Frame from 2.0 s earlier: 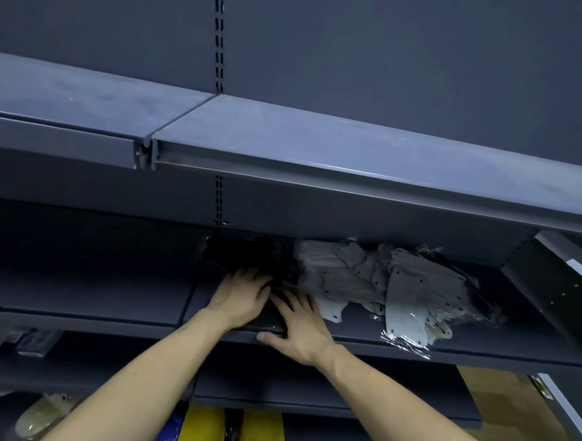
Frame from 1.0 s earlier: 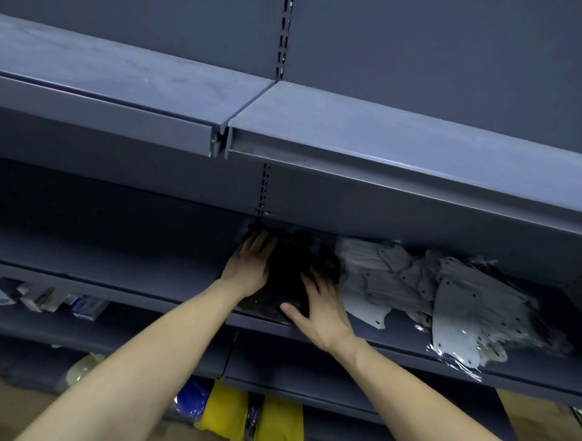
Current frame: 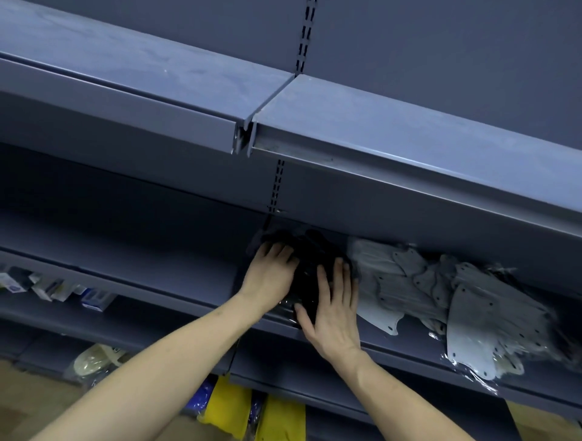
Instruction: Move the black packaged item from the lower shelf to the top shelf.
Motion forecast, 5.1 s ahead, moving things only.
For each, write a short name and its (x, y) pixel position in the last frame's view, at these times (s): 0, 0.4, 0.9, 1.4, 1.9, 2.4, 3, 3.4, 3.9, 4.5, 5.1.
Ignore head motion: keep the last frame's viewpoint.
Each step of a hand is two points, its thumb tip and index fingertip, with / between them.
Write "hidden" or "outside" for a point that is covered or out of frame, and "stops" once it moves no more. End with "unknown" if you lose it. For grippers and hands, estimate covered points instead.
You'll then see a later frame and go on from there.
stack of black packaged masks: (300, 277) (297, 275) (296, 283) (297, 285) (295, 297) (299, 301) (296, 296) (299, 297) (300, 298) (292, 309) (298, 314)
left hand: (283, 273)/(290, 265) (296, 298)/(292, 289) (286, 265)/(293, 251) (281, 259)/(284, 247) (289, 287)/(281, 286) (294, 276)/(283, 283) (314, 261)/(320, 254) (310, 253)/(311, 249) (294, 293)/(292, 295) (280, 329)/(281, 276) (278, 336)/(295, 275)
right hand: (299, 303)/(322, 266) (303, 300)/(305, 287) (310, 288)/(316, 267) (310, 289)/(317, 265) (306, 290)/(307, 290) (305, 295)/(310, 297) (313, 297)/(314, 300) (312, 299)/(314, 300) (300, 302)/(314, 278) (293, 339)/(306, 284) (299, 336)/(319, 293)

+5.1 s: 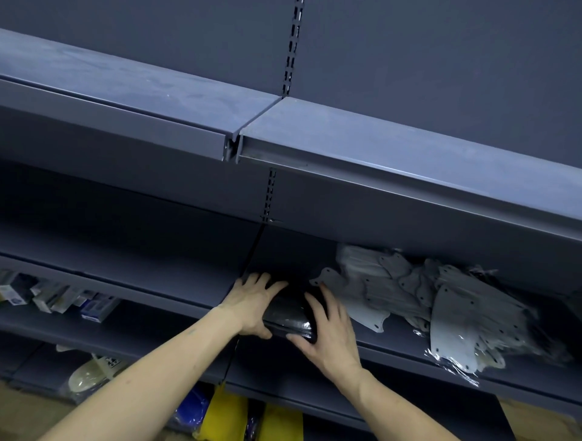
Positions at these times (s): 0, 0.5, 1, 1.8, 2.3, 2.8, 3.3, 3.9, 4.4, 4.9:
stack of black packaged masks: (288, 314) (289, 319) (284, 324) (288, 326) (253, 393) outside outside outside outside outside
left hand: (270, 335)/(286, 278) (271, 329)/(289, 282) (264, 334)/(285, 288) (256, 327)/(280, 291) (213, 381)/(239, 323) outside/(36, 383) outside outside outside outside
right hand: (289, 334)/(308, 294) (289, 340)/(310, 299) (286, 352)/(300, 292) (314, 332)/(308, 297) (288, 370)/(266, 315) (130, 418)/(111, 351) outside outside outside outside

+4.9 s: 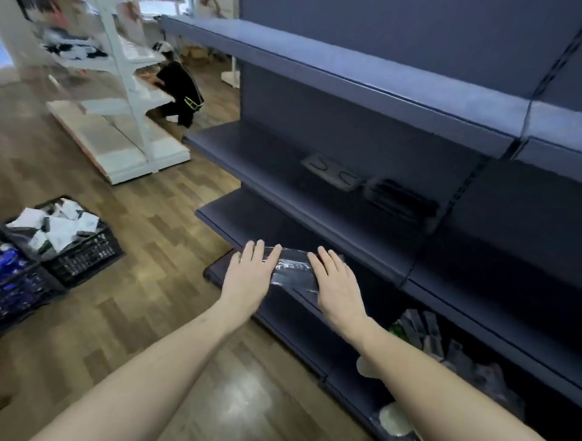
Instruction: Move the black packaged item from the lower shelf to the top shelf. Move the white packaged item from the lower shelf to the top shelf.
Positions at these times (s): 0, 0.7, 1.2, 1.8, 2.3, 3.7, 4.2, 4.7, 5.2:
stack of black packaged masks: (291, 271) (387, 196) (398, 184) (395, 187) (395, 187) (445, 213) hidden hidden hidden
left hand: (249, 291)/(266, 258) (354, 219)/(368, 193) (384, 182)/(400, 158) (394, 201)/(402, 185) (389, 200)/(406, 181) outside outside unknown
right hand: (323, 292)/(314, 259) (407, 232)/(410, 203) (428, 205)/(431, 186) (401, 203)/(414, 189) (401, 201)/(413, 187) outside outside unknown

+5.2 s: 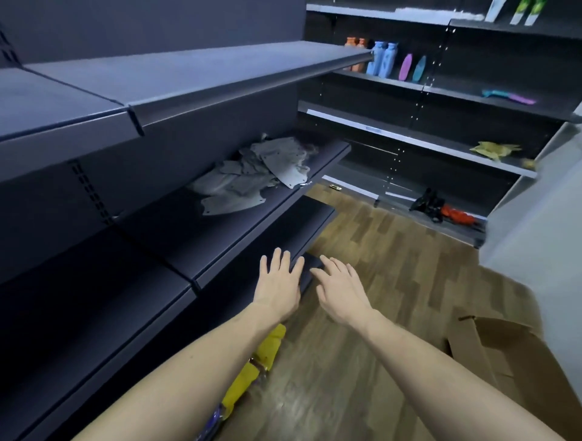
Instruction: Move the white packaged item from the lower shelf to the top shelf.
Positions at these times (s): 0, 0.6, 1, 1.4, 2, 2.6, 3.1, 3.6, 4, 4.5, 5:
black mask in clear wrapper: hidden hidden hidden hidden hidden (290, 125) (277, 135) (272, 146) (270, 140) stops
left hand: (297, 282)/(299, 251) (272, 210)/(260, 192) (272, 196)/(257, 188) (266, 199)/(256, 195) (266, 202)/(261, 202) (214, 203)/(201, 205) (237, 211)/(219, 209) (230, 218)/(219, 223) (227, 223)/(223, 215) (230, 215)/(214, 215) (236, 216)/(206, 201)
right hand: (320, 282)/(312, 267) (285, 213)/(278, 203) (264, 186)/(256, 181) (261, 187)/(253, 186) (258, 185)/(252, 188) (241, 197)/(230, 186) (240, 208)/(227, 201) (241, 209)/(234, 205) (241, 202)/(234, 191) (241, 204)/(232, 192) (247, 208)/(233, 205)

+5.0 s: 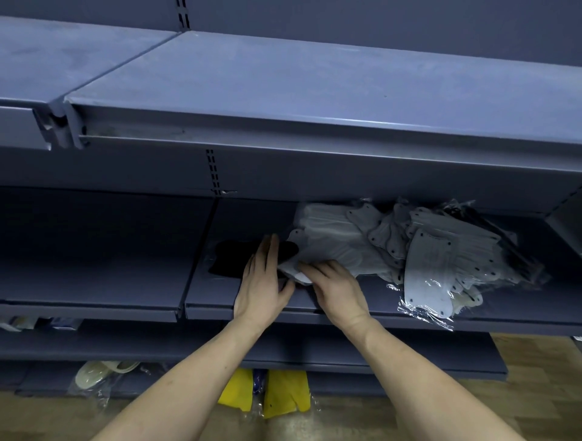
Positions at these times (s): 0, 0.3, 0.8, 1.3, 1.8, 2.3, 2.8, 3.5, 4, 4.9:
black mask in clear wrapper: (253, 258) (253, 258) (253, 258) (253, 258) (253, 258) (253, 258) (168, 284) (216, 279) stops
white packaged mask: (314, 268) (308, 262) (299, 255) (295, 262) (289, 247) (280, 242) (247, 222) stops
white packaged mask: hidden hidden hidden hidden hidden hidden hidden (323, 261) (312, 269) (312, 267)
left hand: (293, 279)/(275, 239) (275, 264)/(279, 263) (266, 253)/(260, 223) (266, 275)/(256, 249) (271, 270)/(260, 256) (261, 274)/(258, 248) (246, 279)/(234, 249) (293, 279)/(300, 246) (280, 270)/(288, 258) (277, 260)/(281, 238)
right hand: (317, 281)/(303, 264) (309, 269)/(323, 242) (311, 273)/(321, 237) (314, 273)/(318, 268) (313, 274)/(310, 265) (293, 273)/(296, 264) (253, 252)/(255, 240) (324, 279)/(319, 264) (348, 285)/(350, 259) (331, 287)/(321, 265)

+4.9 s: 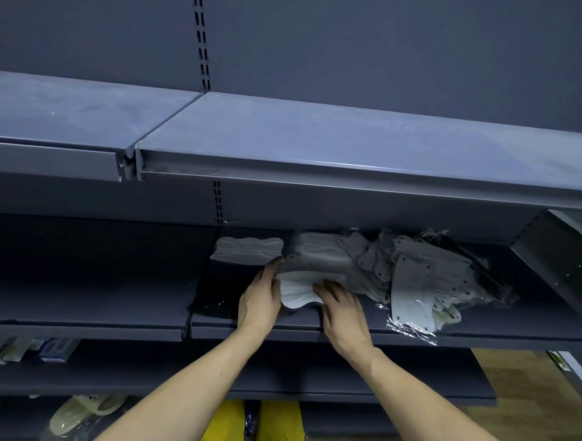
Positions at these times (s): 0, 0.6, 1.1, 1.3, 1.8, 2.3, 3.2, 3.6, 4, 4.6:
white packaged mask: (309, 286) (272, 273) (265, 258) (261, 256) (250, 250) (246, 248) (246, 248) (246, 248) (246, 248) hidden
white packaged mask: hidden hidden hidden hidden (317, 269) (317, 269) (306, 270) (291, 277) (273, 277) (255, 249)
left hand: (278, 280)/(281, 260) (253, 283)/(264, 262) (251, 269)/(248, 239) (258, 271)/(263, 253) (249, 266)/(246, 249) (282, 280)/(284, 260) (271, 268)/(281, 254) (261, 257)/(262, 262) (281, 279)/(262, 249) (245, 257)/(252, 227)
right hand: (326, 307)/(316, 286) (290, 298)/(281, 265) (275, 282)/(277, 265) (274, 281)/(274, 264) (278, 283)/(274, 267) (299, 276)/(316, 246) (311, 289)/(332, 255) (295, 301)/(317, 259) (308, 296)/(299, 261) (285, 271)/(289, 245)

